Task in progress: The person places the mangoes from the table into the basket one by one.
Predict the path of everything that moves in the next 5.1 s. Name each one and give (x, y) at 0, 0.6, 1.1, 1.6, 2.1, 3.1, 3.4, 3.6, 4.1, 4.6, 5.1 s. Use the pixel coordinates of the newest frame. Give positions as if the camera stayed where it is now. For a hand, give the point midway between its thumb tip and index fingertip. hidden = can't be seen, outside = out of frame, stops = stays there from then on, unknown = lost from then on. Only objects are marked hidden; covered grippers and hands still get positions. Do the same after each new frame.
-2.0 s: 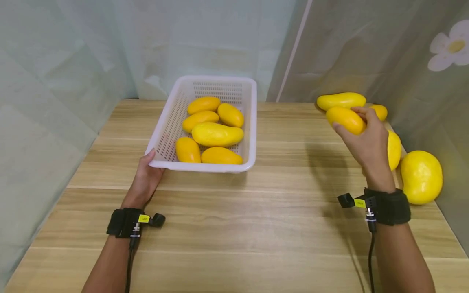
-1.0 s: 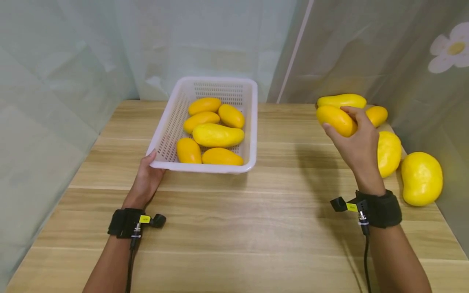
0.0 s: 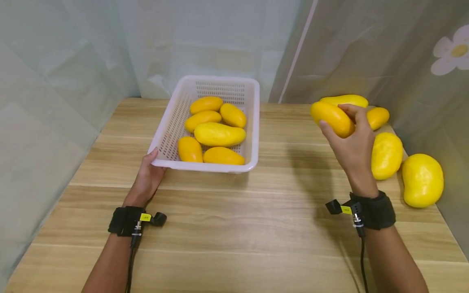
small oval orange-yellow mango: (332, 118) (321, 122) (314, 123) (310, 123) (307, 122) (297, 121) (293, 120) (291, 120) (287, 118) (281, 117) (272, 115)
right hand: (324, 114) (313, 118) (305, 119) (301, 119) (298, 119) (288, 117) (284, 116) (282, 116) (277, 116) (272, 114) (261, 112)

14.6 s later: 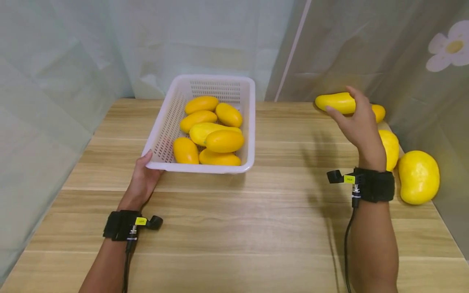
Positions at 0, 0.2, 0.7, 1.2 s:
right hand: (332, 96) (341, 95) (363, 101) unknown

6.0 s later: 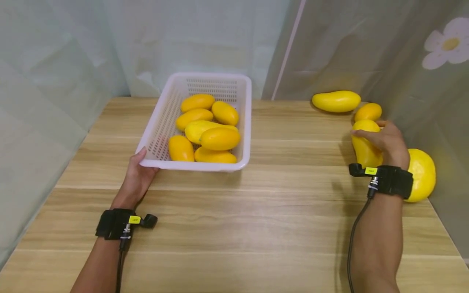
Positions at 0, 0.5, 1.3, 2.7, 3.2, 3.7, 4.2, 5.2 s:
large tapered yellow mango: (367, 142) (367, 141) (365, 138) (366, 132) (366, 131) (365, 128) (364, 125) (362, 120)
right hand: (361, 127) (360, 126) (359, 121) (360, 115) (360, 113) (358, 109) (358, 106) (355, 100)

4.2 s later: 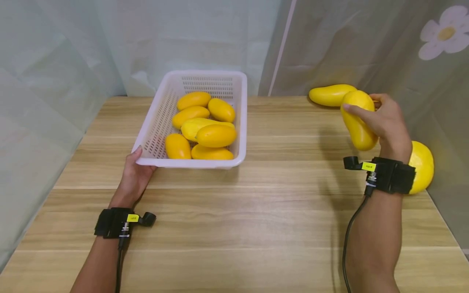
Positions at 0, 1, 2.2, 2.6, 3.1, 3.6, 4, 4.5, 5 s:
large tapered yellow mango: (359, 120) (357, 114) (347, 111) (341, 109) (338, 108) (338, 101) (334, 98) (312, 97) (291, 97)
right hand: (353, 101) (350, 95) (339, 90) (331, 88) (328, 87) (328, 83) (326, 80) (306, 82) (285, 84)

